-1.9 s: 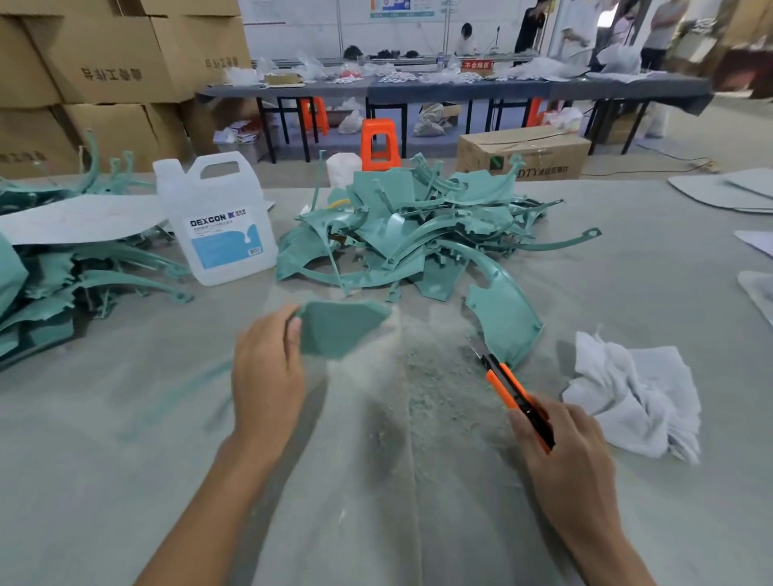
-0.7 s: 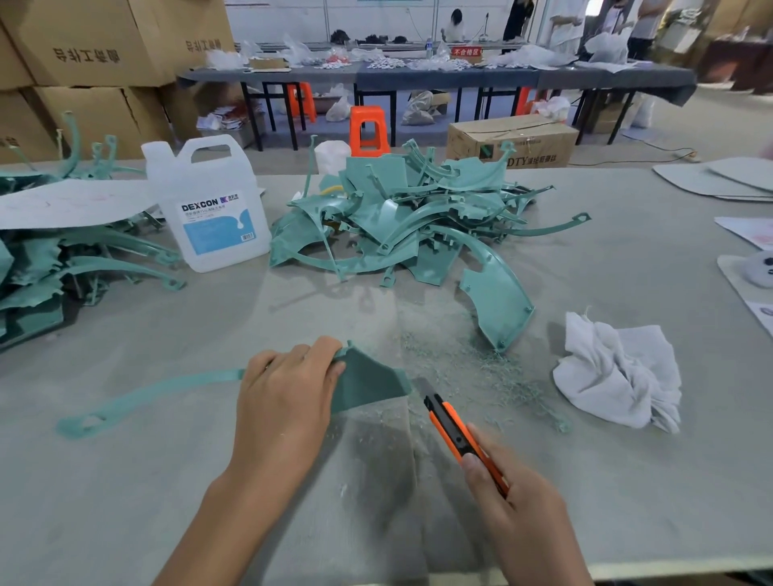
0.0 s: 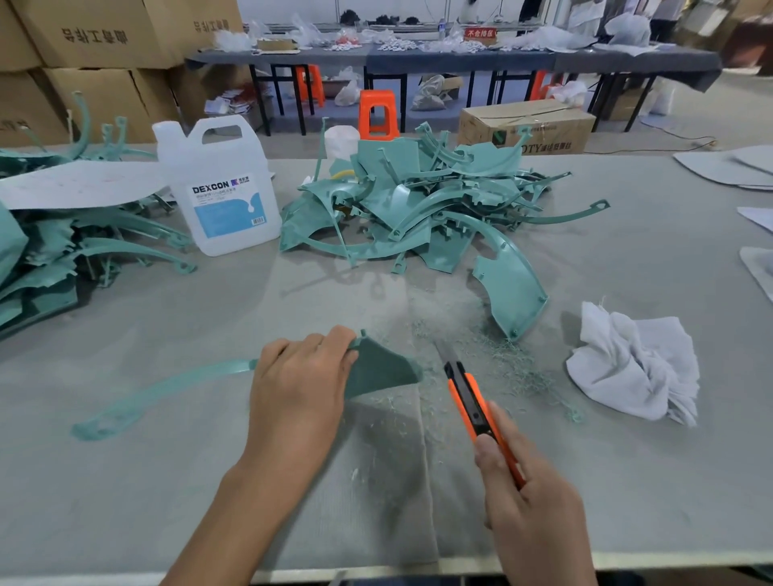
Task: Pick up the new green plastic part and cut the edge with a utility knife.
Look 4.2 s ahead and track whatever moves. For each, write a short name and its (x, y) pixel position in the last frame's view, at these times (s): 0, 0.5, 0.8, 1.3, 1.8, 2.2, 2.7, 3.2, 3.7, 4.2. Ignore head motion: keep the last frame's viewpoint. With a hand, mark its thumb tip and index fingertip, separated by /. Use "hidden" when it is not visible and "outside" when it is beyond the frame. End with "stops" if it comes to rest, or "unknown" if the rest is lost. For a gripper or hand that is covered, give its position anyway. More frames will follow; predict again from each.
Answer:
green plastic part: (368, 369) (367, 369) (380, 379) (390, 395) (364, 370) (356, 380) (373, 379) (353, 378) (351, 371) (363, 417)
orange utility knife: (475, 413) (459, 435) (513, 407) (500, 416) (469, 415) (426, 407) (448, 376) (425, 394) (466, 359) (488, 360)
left hand: (345, 350)/(344, 353) (340, 353)/(340, 357) (373, 343)/(353, 344) (426, 466)/(383, 382) (357, 391)/(367, 377) (352, 394)/(358, 375) (347, 410)/(360, 376) (345, 395)/(353, 369) (346, 385)/(352, 370) (289, 421)/(323, 397)
right hand: (474, 446)/(476, 401) (450, 466)/(456, 415) (512, 435)/(516, 395) (498, 444)/(508, 404) (476, 456)/(475, 405) (443, 453)/(441, 384) (458, 413)/(449, 366) (452, 422)/(439, 376) (472, 383)/(472, 343) (494, 379)/(495, 345)

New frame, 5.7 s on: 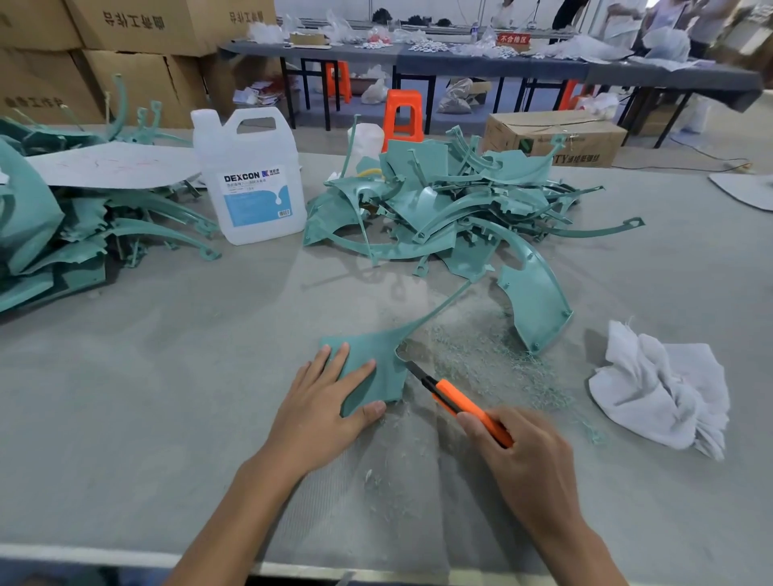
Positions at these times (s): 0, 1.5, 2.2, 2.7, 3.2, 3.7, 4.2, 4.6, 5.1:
green plastic part: (372, 365) (367, 367) (364, 367) (365, 366) (367, 366) (383, 382) stops
orange utility knife: (461, 404) (446, 417) (455, 404) (453, 408) (454, 409) (462, 401) (515, 366) (524, 356) (518, 354)
left hand: (382, 401)/(372, 356) (369, 425)/(339, 405) (371, 423)/(341, 407) (375, 419)/(341, 407) (376, 419)/(341, 406) (424, 423)/(373, 377) (415, 417)/(375, 391) stops
right hand: (464, 412)/(484, 433) (448, 431)/(467, 437) (459, 416)/(481, 437) (459, 423)/(470, 434) (456, 427)/(467, 433) (467, 422)/(478, 422) (517, 386)/(524, 377) (524, 371)/(533, 367) (521, 372)/(530, 367)

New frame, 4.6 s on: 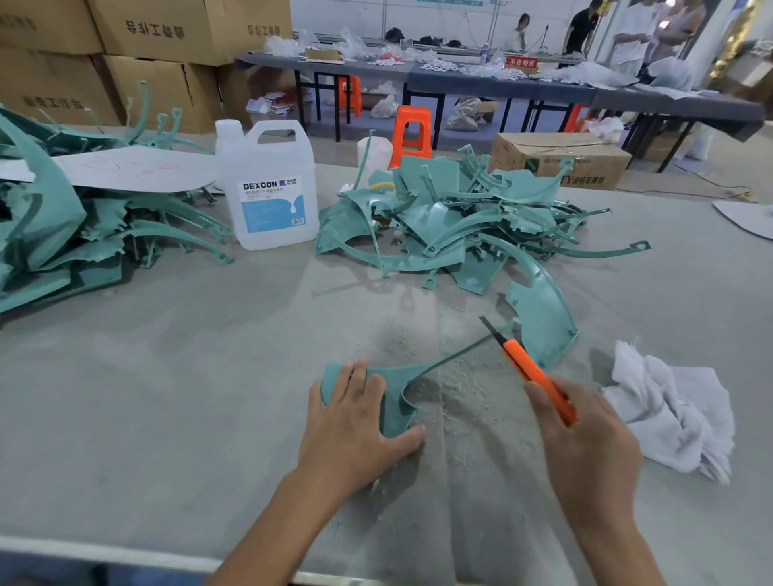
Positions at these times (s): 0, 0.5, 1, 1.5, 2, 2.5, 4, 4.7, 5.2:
green plastic part: (390, 391) (390, 389) (387, 383) (316, 388) (315, 366) (310, 319) (303, 328) (301, 335) (340, 336)
orange utility knife: (533, 372) (527, 370) (515, 373) (515, 362) (512, 365) (490, 383) (490, 378) (508, 378) (507, 380)
left hand: (421, 426)/(383, 399) (422, 426)/(384, 398) (417, 410)/(379, 388) (423, 341)/(413, 318) (443, 355)/(443, 354) (411, 361)/(422, 352) (407, 358)/(419, 356) (416, 309)/(406, 312) (329, 234)/(313, 278)
right hand: (533, 388)/(541, 384) (530, 389)/(539, 383) (528, 400)/(526, 395) (524, 386)/(515, 374) (525, 385)/(517, 375) (489, 399)/(499, 381) (496, 396)/(497, 378) (512, 391)/(515, 374) (509, 391)/(514, 375)

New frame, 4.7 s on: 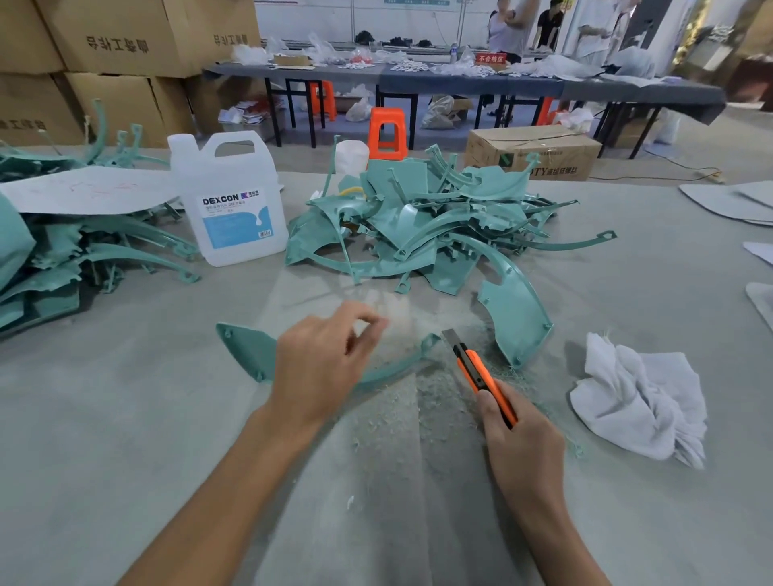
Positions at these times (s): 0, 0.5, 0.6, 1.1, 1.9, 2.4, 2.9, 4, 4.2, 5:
green plastic part: (260, 354) (305, 351) (307, 346) (305, 339) (337, 387) (345, 392) (345, 385) (323, 382) (323, 383) (334, 388)
orange utility knife: (482, 379) (481, 381) (479, 379) (486, 378) (432, 397) (421, 388) (467, 331) (472, 345) (444, 342) (449, 341)
left hand: (378, 318)/(370, 321) (283, 248)/(274, 293) (311, 253)/(297, 287) (281, 354)/(286, 322) (330, 408)/(335, 362) (331, 418)/(334, 364) (330, 415)/(333, 364) (320, 409)/(329, 368) (319, 408)/(329, 365) (326, 414)/(337, 368)
right hand: (486, 392)/(489, 374) (483, 392)/(488, 375) (483, 392)/(487, 375) (488, 392)/(489, 376) (442, 421)/(434, 409) (430, 404)/(436, 410) (467, 333)/(490, 361) (473, 350)/(488, 384) (443, 357)/(455, 383) (447, 351)/(461, 368)

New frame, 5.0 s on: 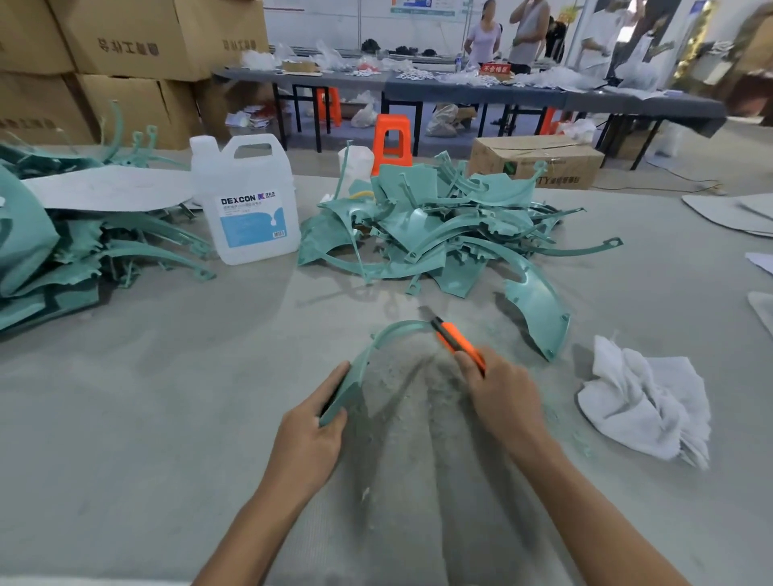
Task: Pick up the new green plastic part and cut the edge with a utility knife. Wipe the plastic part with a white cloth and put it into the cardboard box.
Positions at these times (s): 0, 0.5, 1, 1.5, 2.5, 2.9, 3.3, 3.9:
green plastic part: (348, 384) (354, 389) (206, 292) (394, 353) (393, 350) (394, 352) (392, 349) (349, 381)
orange utility knife: (458, 342) (488, 360) (500, 361) (494, 359) (437, 404) (445, 388) (453, 362) (507, 432)
white cloth: (646, 400) (646, 400) (646, 400) (646, 400) (646, 400) (646, 400) (646, 400) (619, 387)
left hand: (340, 409)/(351, 365) (335, 429)/(327, 411) (174, 201)/(156, 183) (416, 321)/(416, 316) (372, 290)/(365, 332) (367, 296)/(365, 332) (362, 295)/(362, 329) (368, 357)/(315, 375)
right hand: (458, 351)/(470, 368) (495, 377)/(503, 392) (506, 374)/(511, 400) (504, 374)/(508, 398) (450, 413)/(444, 434) (460, 398)/(441, 396) (482, 367)/(463, 350) (607, 365)/(622, 342)

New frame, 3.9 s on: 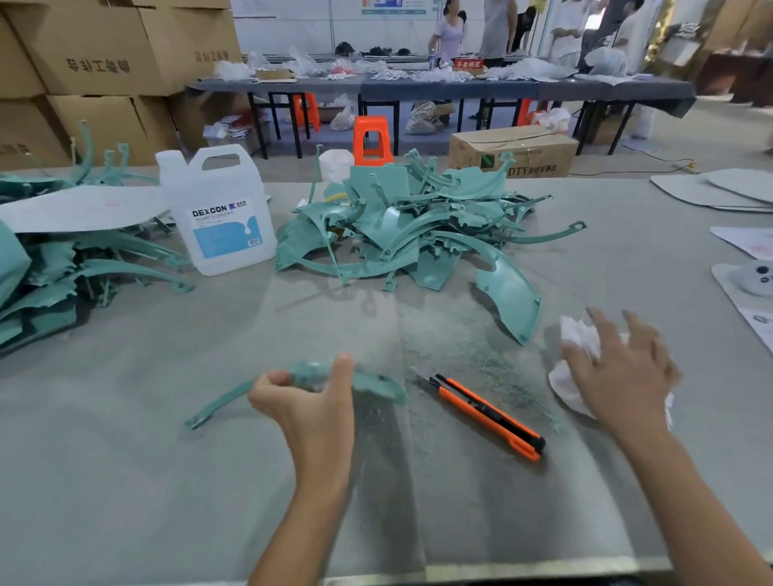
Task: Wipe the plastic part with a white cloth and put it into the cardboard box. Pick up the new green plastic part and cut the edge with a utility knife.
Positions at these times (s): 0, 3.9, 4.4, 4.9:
white cloth: (586, 362) hidden hidden (607, 344)

